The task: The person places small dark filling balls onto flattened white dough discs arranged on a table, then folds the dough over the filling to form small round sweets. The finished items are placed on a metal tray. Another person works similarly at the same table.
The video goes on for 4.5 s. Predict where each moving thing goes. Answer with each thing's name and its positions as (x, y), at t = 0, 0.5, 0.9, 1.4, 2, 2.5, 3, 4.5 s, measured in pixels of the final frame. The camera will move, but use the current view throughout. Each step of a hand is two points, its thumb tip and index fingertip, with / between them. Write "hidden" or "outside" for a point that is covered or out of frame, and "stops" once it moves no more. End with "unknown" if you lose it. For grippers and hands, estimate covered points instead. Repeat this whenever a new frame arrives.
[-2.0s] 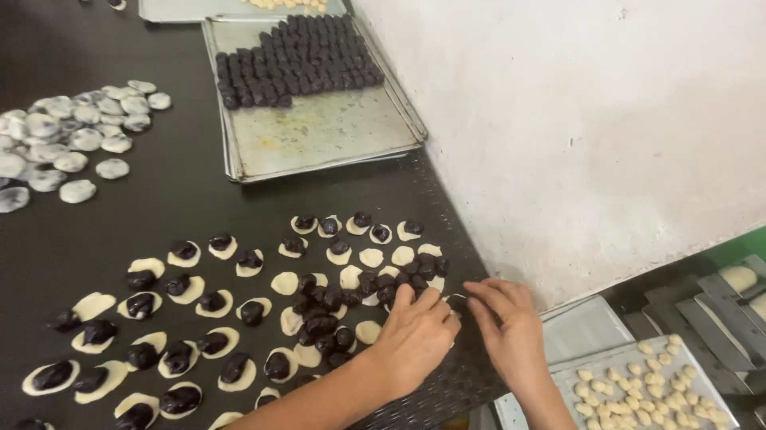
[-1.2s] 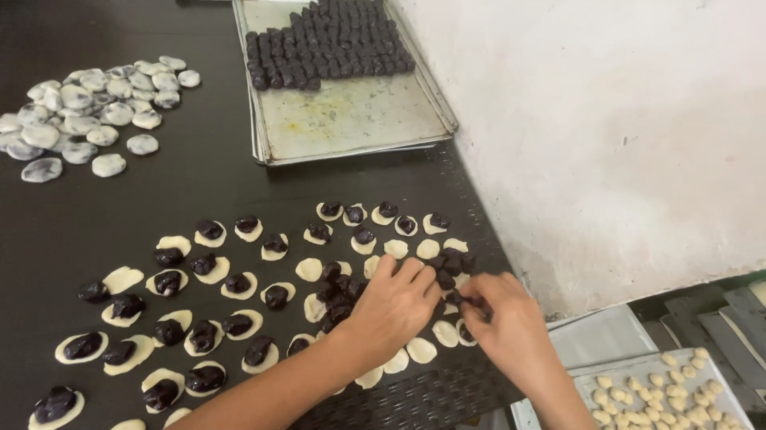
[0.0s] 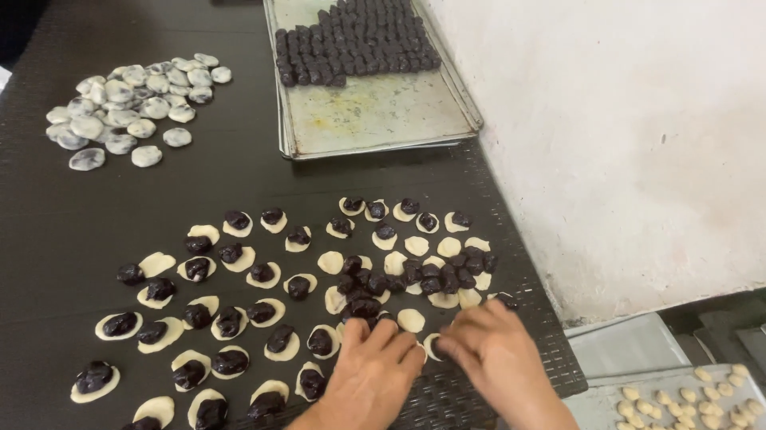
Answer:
dark filling ball: hidden hidden hidden hidden hidden hidden (333, 255) (359, 261)
left hand: (411, 351)/(405, 366) (350, 290)/(350, 302) (361, 352)/(381, 335) (388, 373)/(367, 354) (381, 361)/(377, 355) (316, 263)/(319, 263) (306, 256)/(309, 251) (324, 263)/(327, 264)
right hand: (438, 349)/(439, 335) (404, 279)/(404, 277) (403, 275)/(402, 265) (412, 329)/(407, 304) (391, 330)/(383, 302) (358, 257)/(358, 252) (327, 258)/(325, 255) (357, 281)/(374, 267)

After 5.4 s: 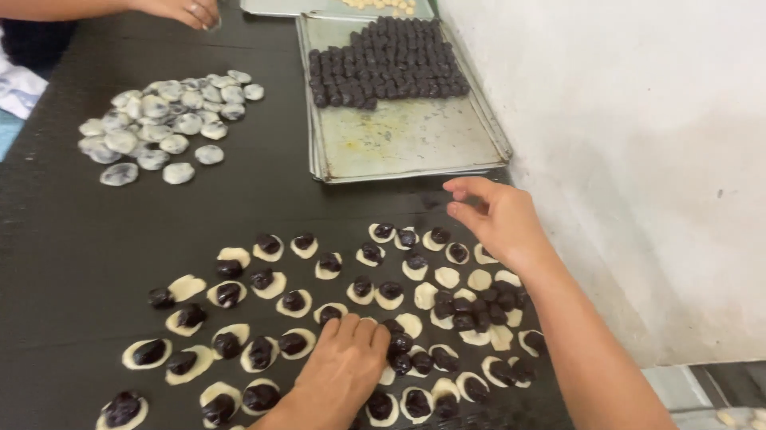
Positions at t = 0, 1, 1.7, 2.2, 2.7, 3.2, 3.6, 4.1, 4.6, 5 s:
clump of dark filling balls: (504, 295) (509, 305) (483, 212) stops
dark filling ball: hidden hidden hidden hidden (517, 308) (501, 278) stops
dark filling ball: hidden hidden hidden hidden hidden (492, 304) (479, 279) stops
left hand: (366, 345)/(374, 347) (474, 218)/(469, 214) (425, 193)/(430, 194) (444, 311)/(470, 295) (470, 313)/(477, 315) (496, 317)/(495, 305) (475, 276)/(485, 267) (453, 311)/(464, 304) (452, 315)/(451, 312) (470, 326)/(482, 317)
right hand: (453, 208)/(446, 191) (512, 318)/(506, 298) (505, 220)/(496, 198) (499, 316)/(499, 301) (510, 317)/(506, 298) (508, 279)/(508, 276) (498, 325)/(498, 311) (500, 313)/(504, 294) (476, 333)/(471, 315) (505, 338)/(508, 325)

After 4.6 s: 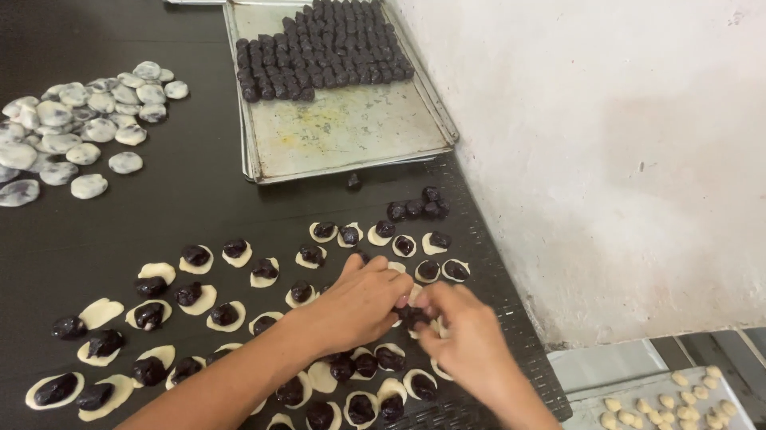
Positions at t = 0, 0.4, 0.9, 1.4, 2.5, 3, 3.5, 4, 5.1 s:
left hand: (394, 315)/(392, 312) (413, 324)/(426, 314) (361, 293)/(375, 302) (392, 318)/(372, 295) (352, 263)/(357, 257) (342, 287)/(366, 284) (315, 337)/(311, 352) (303, 348)/(303, 329) (326, 372)/(324, 382)
right hand: (421, 330)/(415, 313) (452, 333)/(456, 319) (434, 308)/(428, 299) (401, 300)/(383, 279) (366, 316)/(366, 303) (390, 284)/(387, 268) (314, 366)/(330, 359) (340, 357)/(332, 344) (365, 373)/(362, 359)

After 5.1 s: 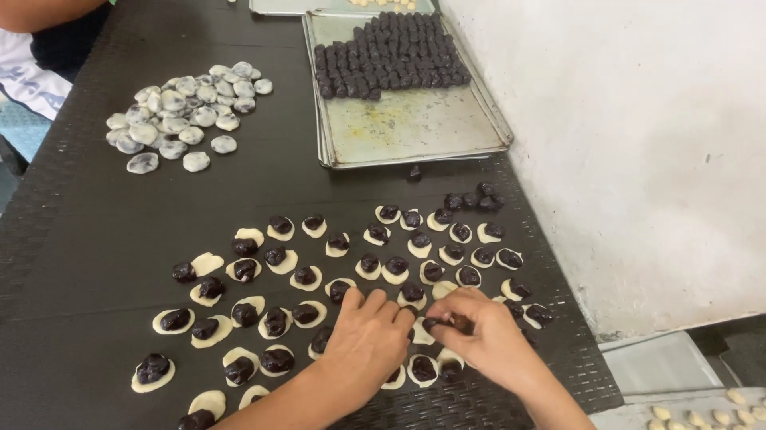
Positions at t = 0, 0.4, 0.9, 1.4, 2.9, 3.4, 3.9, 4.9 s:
white dough disc with dark filling: (152, 370) (152, 370) (152, 370) (152, 370) (152, 370) (152, 370) (152, 370) (191, 264)
left hand: (394, 328)/(393, 336) (392, 333)/(387, 330) (386, 327)/(381, 325) (394, 327)/(403, 323) unknown
right hand: (430, 331)/(426, 320) (421, 333)/(420, 325) (448, 292)/(442, 284) (454, 319)/(452, 300) (518, 222)/(521, 205) (462, 210)/(455, 194) (353, 289)/(349, 275) (196, 261)/(192, 256)

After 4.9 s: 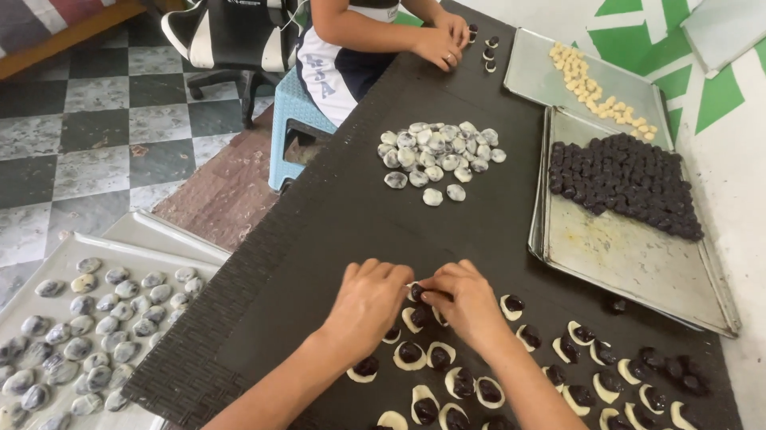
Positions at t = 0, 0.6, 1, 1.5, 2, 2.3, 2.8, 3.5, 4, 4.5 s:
white dough disc with dark filling: (415, 291) (417, 296) (419, 296) (364, 293) (296, 369) (293, 374) outside (281, 387) (278, 388) (284, 391)
left hand: (403, 288)/(403, 287) (414, 295)/(411, 284) (389, 288)/(409, 282) (366, 287)/(381, 291) (292, 341)/(293, 357) (286, 381)/(291, 379) (287, 419)/outside (261, 407)/(253, 383) (261, 417)/(258, 387) (253, 414)/(269, 400)
right hand: (422, 292)/(420, 286) (428, 290)/(418, 296) (422, 299)/(423, 301) (355, 295)/(359, 289) (268, 393)/(277, 368) (275, 401)/(276, 409) outside (283, 405)/(286, 377) (270, 401)/(273, 403) (275, 406)/(270, 397)

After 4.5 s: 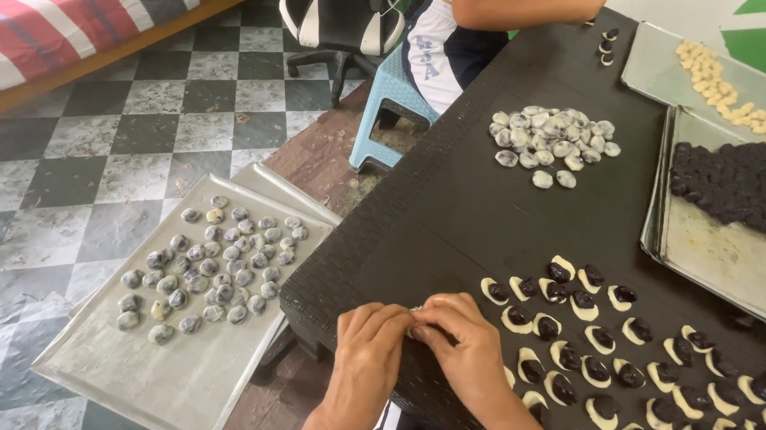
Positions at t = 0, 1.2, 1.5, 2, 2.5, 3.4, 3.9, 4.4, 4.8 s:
left hand: (401, 327)/(414, 319) (409, 322)/(414, 313) (406, 329)/(398, 321) (390, 324)/(402, 323) (397, 326)/(401, 317) (398, 313)/(403, 305) (370, 306)/(362, 292) (472, 326)/(477, 304) (483, 331)/(480, 325)
right hand: (413, 327)/(411, 319) (421, 328)/(414, 315) (412, 322)/(409, 327) (411, 335)/(417, 336) (413, 322)/(404, 315) (418, 323)/(420, 319) (369, 279)/(373, 228) (510, 314)/(496, 303) (487, 312)/(482, 315)

